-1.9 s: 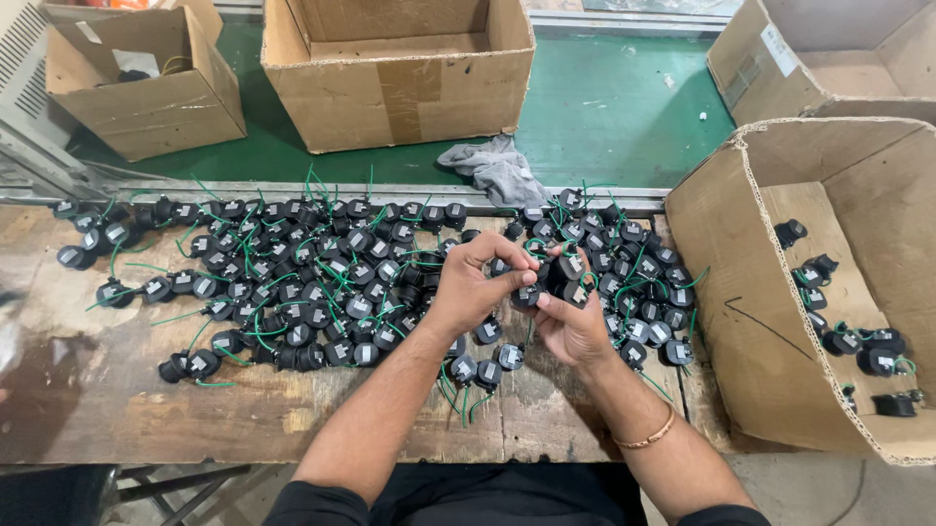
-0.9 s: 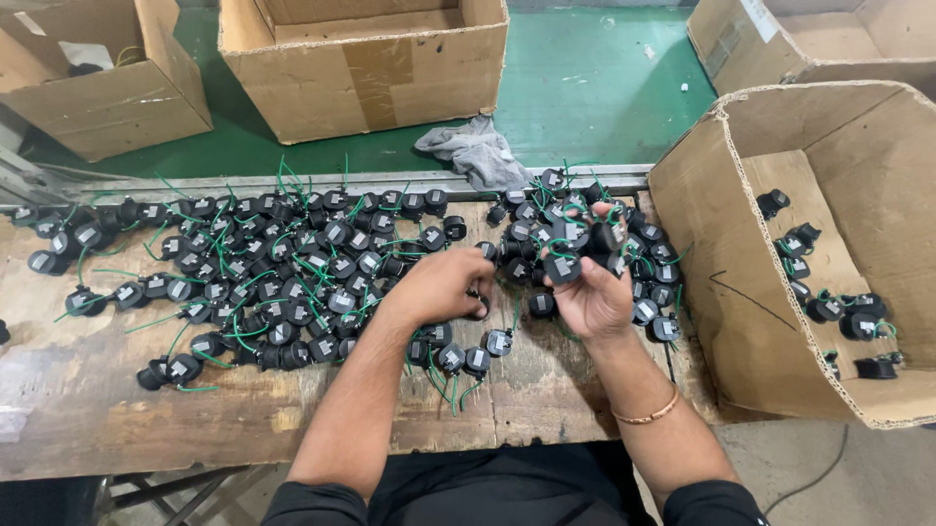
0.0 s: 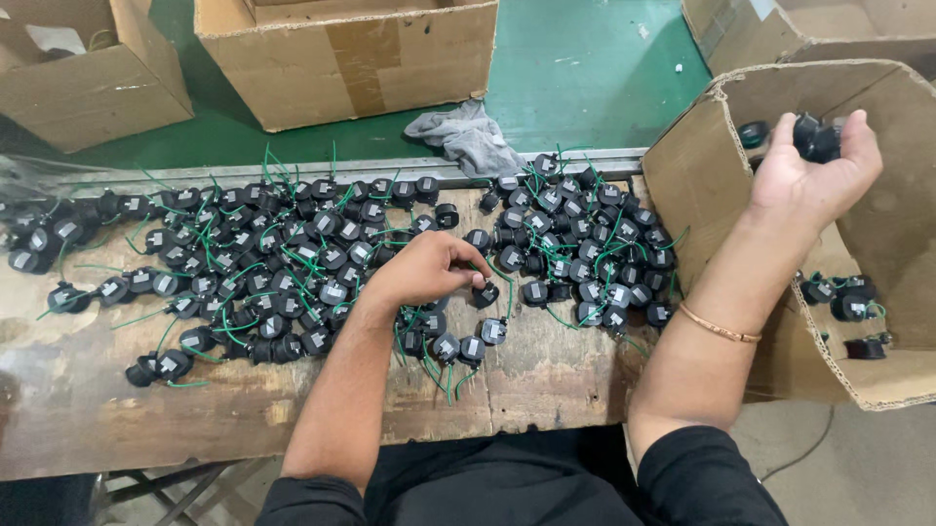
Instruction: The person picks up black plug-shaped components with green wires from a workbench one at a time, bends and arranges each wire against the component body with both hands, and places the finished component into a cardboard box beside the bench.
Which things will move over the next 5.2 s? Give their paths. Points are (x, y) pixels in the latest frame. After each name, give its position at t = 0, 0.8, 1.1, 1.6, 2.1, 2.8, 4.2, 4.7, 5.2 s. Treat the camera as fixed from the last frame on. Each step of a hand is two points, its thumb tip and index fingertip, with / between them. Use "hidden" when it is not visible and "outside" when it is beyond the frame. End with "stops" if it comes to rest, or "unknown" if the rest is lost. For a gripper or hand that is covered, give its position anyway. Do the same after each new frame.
black component with green wire: (484, 294) (473, 214) (469, 218) (476, 213) (531, 189) hidden hidden hidden hidden
black component with green wire: hidden hidden hidden hidden hidden (524, 203) (530, 177) (579, 166) (574, 165)
left hand: (477, 285)/(485, 276) (454, 191)/(466, 193) (450, 213)/(462, 204) (471, 211)/(463, 205) (477, 227)/(491, 199) (513, 193)/(512, 180) (493, 167)/(482, 171) (516, 162)/(524, 160) (508, 176)/(500, 143)
right hand: (871, 117)/(874, 113) (471, 242)/(460, 192) (470, 241)/(472, 208) (476, 222)/(481, 199) (518, 198)/(518, 168) (518, 224)/(514, 170) (512, 181)/(530, 165) (556, 167)/(574, 135) (552, 159)/(554, 151)

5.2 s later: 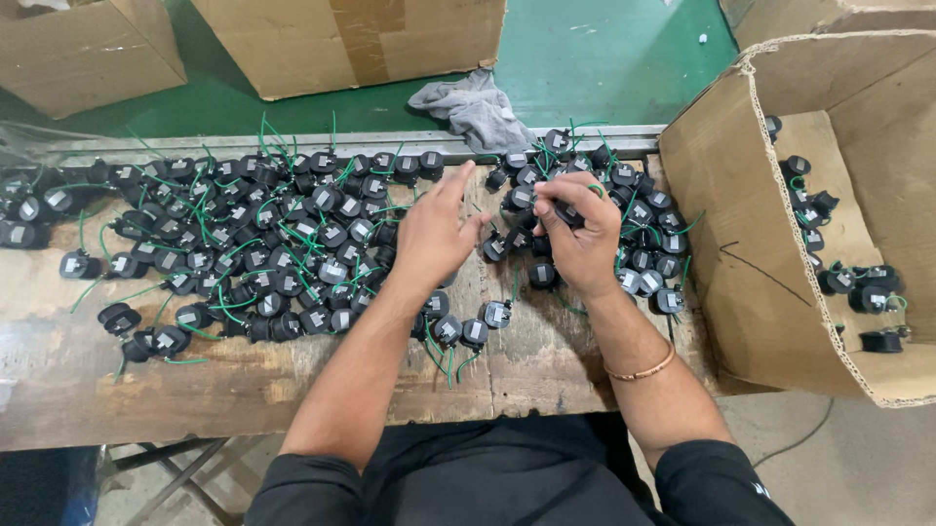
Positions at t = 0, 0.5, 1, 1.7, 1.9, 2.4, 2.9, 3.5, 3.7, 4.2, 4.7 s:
black component with green wire: hidden (525, 228) (488, 221) (491, 222) (514, 225) (561, 241) (510, 237) (532, 239) (533, 240) (573, 229) (620, 183)
black component with green wire: hidden hidden hidden hidden hidden (457, 189) (482, 219) (509, 221) (513, 220) (549, 208) hidden
black component with green wire: (496, 314) (496, 314) (496, 314) (496, 314) (496, 314) (496, 314) (496, 314) (496, 314) (496, 314) (496, 314) (503, 265)
left hand: (480, 215)/(469, 171) (507, 202)/(500, 186) (458, 204)/(466, 196) (442, 197)/(439, 183) (428, 207)/(453, 182) (474, 204)/(452, 175) (469, 211)/(480, 184) (492, 224)/(491, 208) (500, 225)/(490, 214) (507, 223)/(485, 220) (506, 260)/(506, 249)
right hand: (537, 202)/(540, 192) (532, 241)/(547, 185) (472, 237)/(479, 207) (460, 229)/(485, 211) (473, 224)/(504, 213) (520, 229)/(535, 206) (469, 241)/(488, 201) (488, 242)/(514, 208) (490, 237)/(519, 204) (518, 220)/(560, 191) (618, 188)/(626, 152)

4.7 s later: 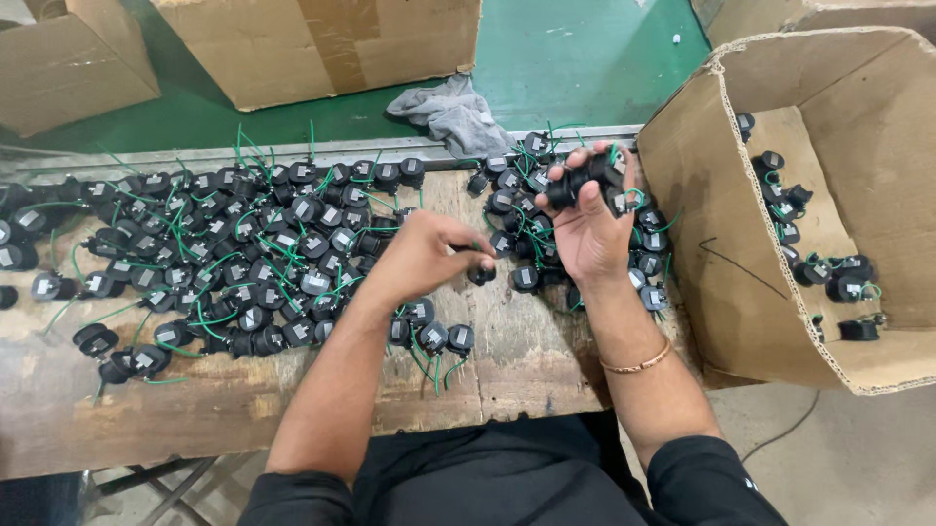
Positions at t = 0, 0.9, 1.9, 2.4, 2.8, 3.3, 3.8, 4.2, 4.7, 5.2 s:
black component with green wire: (597, 183) (529, 226) (590, 211) (583, 209) (551, 193) (492, 224) (519, 215) (530, 212) (885, 72) hidden
black component with green wire: (481, 272) (499, 242) (571, 216) (561, 212) (532, 189) hidden hidden hidden hidden hidden
black component with green wire: hidden hidden hidden hidden (444, 205) (452, 249) (476, 221) (482, 223) hidden hidden
black component with green wire: hidden hidden hidden hidden hidden hidden hidden hidden (447, 201) (524, 194)
left hand: (484, 267)/(484, 255) (475, 254)/(477, 231) (524, 300)/(537, 254) (454, 233)/(454, 222) (441, 197)/(433, 158) (439, 214)/(433, 207) (460, 225)/(455, 212) (476, 207)/(456, 200) (460, 213)/(443, 194) (526, 188)/(522, 177)
right hand: (594, 187)/(601, 150) (519, 242)/(505, 209) (594, 230)/(584, 191) (584, 226)/(577, 187) (554, 204)/(554, 163) (476, 252)/(470, 196) (482, 238)/(520, 179) (486, 237)/(518, 178) (923, 57)/outside outside

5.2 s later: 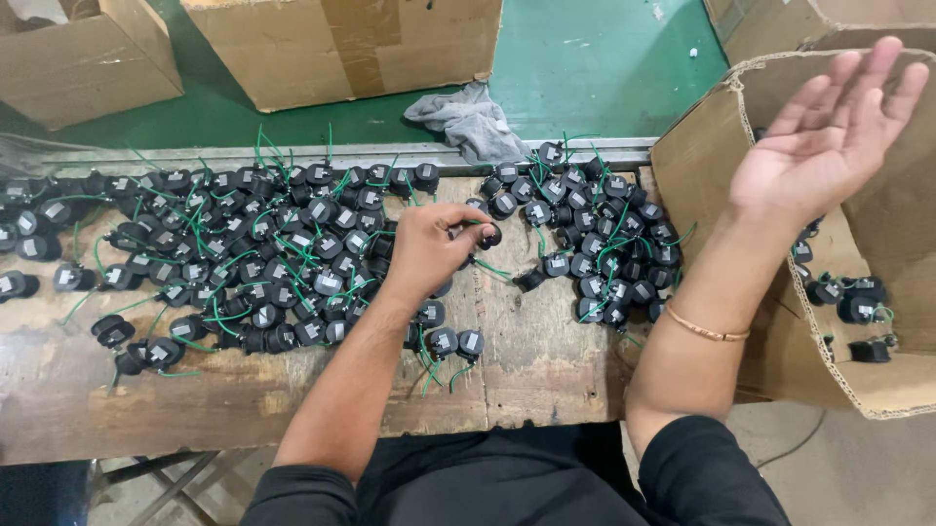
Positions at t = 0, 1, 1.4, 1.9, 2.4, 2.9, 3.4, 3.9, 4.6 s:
black component with green wire: (487, 235) (458, 261) (477, 253) (566, 220) hidden hidden hidden hidden hidden
black component with green wire: hidden hidden hidden hidden (444, 269) (443, 242) (478, 240) (568, 197) (556, 176)
black component with green wire: hidden hidden hidden (464, 239) (464, 239) (464, 239) (464, 239) (464, 239) (441, 247)
left hand: (488, 230)/(485, 220) (459, 235)/(450, 228) (466, 239)/(455, 230) (537, 293)/(536, 278) (441, 236)/(434, 230) (432, 249)/(418, 235) (467, 247)/(453, 244) (456, 268)/(459, 268) (436, 243)/(446, 236)
right hand: (888, 90)/(922, 58) (462, 282)/(428, 196) (471, 272)/(438, 193) (545, 229)/(530, 174) (504, 282)/(469, 215) (431, 286)/(444, 231) (468, 270)/(476, 223) (539, 219)/(544, 167) (518, 203)/(518, 165)

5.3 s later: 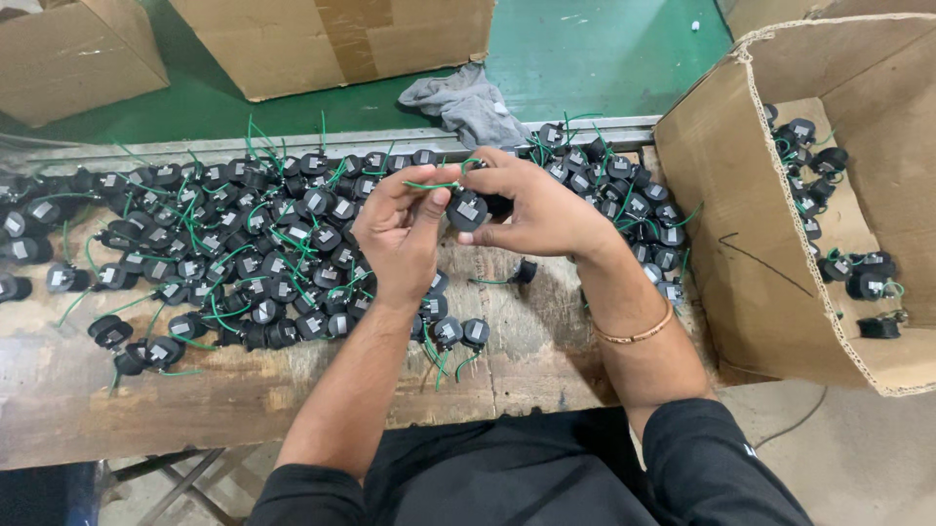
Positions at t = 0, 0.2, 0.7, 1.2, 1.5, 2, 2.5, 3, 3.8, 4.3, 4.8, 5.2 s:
black component with green wire: (467, 210) (488, 203) (498, 218) (607, 175) (596, 177) (569, 179) (488, 225) (511, 219) (618, 127) (540, 163) (474, 192) (495, 197)
black component with green wire: hidden hidden hidden hidden hidden (448, 210) (461, 226) (475, 211) hidden hidden hidden hidden
black component with green wire: hidden hidden hidden hidden hidden hidden hidden hidden hidden (494, 219) (438, 209) (456, 213)
left hand: (445, 193)/(434, 169) (446, 213)/(457, 186) (472, 201)/(456, 200) (463, 233)/(449, 222) (461, 239)/(453, 231) (443, 187)/(443, 173) (450, 204)/(446, 194) (476, 211)/(455, 207) (462, 213)/(464, 187) (488, 215)/(484, 200) (422, 189)/(413, 175) (455, 199)/(431, 190)
right hand: (464, 247)/(449, 186) (482, 239)/(474, 185) (488, 242)/(483, 200) (543, 200)/(577, 166) (535, 204)/(567, 168) (514, 211)/(529, 175) (461, 265)/(445, 213) (471, 251)/(471, 199) (658, 109)/(619, 88) (525, 166)/(515, 130) (461, 206)/(449, 163) (471, 216)/(468, 171)

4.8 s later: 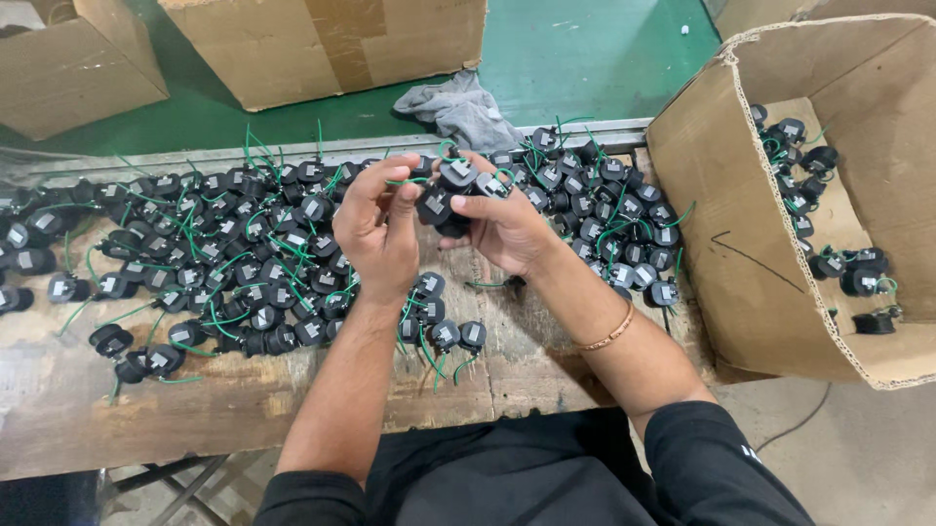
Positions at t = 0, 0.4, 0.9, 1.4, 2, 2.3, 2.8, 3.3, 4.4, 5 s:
black component with green wire: (468, 184) (483, 189) (586, 120) (873, 133) hidden hidden hidden hidden hidden hidden
black component with green wire: (433, 205) (451, 209) hidden hidden hidden hidden hidden hidden hidden hidden
left hand: (415, 184)/(406, 170) (450, 195)/(425, 186) (439, 183)/(434, 174) (460, 233)/(480, 224) (452, 248)/(475, 247) (462, 236)/(479, 237) (436, 223)/(452, 222) (436, 212)/(450, 207) (442, 239)/(438, 227) (461, 231)/(452, 221)
right hand: (456, 201)/(443, 159) (467, 211)/(463, 166) (601, 133)/(602, 90) outside/(915, 114) (871, 134)/(909, 95) (810, 149)/(833, 137) (814, 86)/(828, 74) (804, 79)/(816, 68) (442, 243)/(464, 176) (458, 234)/(463, 204)

